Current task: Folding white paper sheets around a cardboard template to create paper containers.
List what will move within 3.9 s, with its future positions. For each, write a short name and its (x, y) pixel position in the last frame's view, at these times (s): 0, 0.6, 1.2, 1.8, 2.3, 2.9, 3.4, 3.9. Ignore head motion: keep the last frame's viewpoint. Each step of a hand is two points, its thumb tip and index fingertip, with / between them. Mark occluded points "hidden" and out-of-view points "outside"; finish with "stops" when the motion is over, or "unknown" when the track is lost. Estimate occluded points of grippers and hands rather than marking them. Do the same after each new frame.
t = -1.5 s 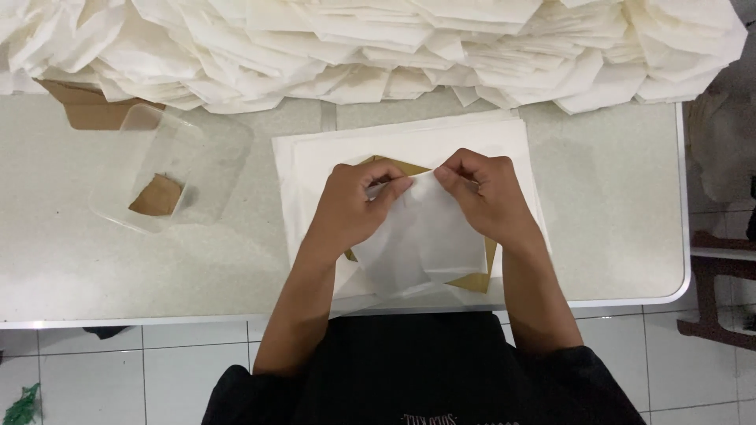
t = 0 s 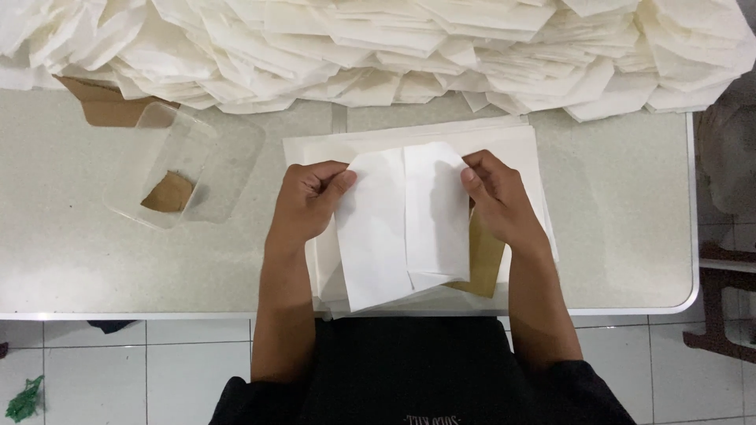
folded white paper container: (404, 224) (382, 233) (381, 92) outside hidden hidden hidden hidden
bunch of folded white paper containers: (402, 14) (402, 14) (402, 14) (402, 14) (402, 14) outside outside outside
left hand: (346, 175)/(355, 184) (347, 185)/(360, 165) outside outside (371, 44)/outside (339, 45)/outside outside (354, 74)/outside
right hand: (468, 167)/(459, 175) (425, 179)/(419, 173) outside outside (449, 16)/outside (483, 41)/outside outside (439, 56)/outside

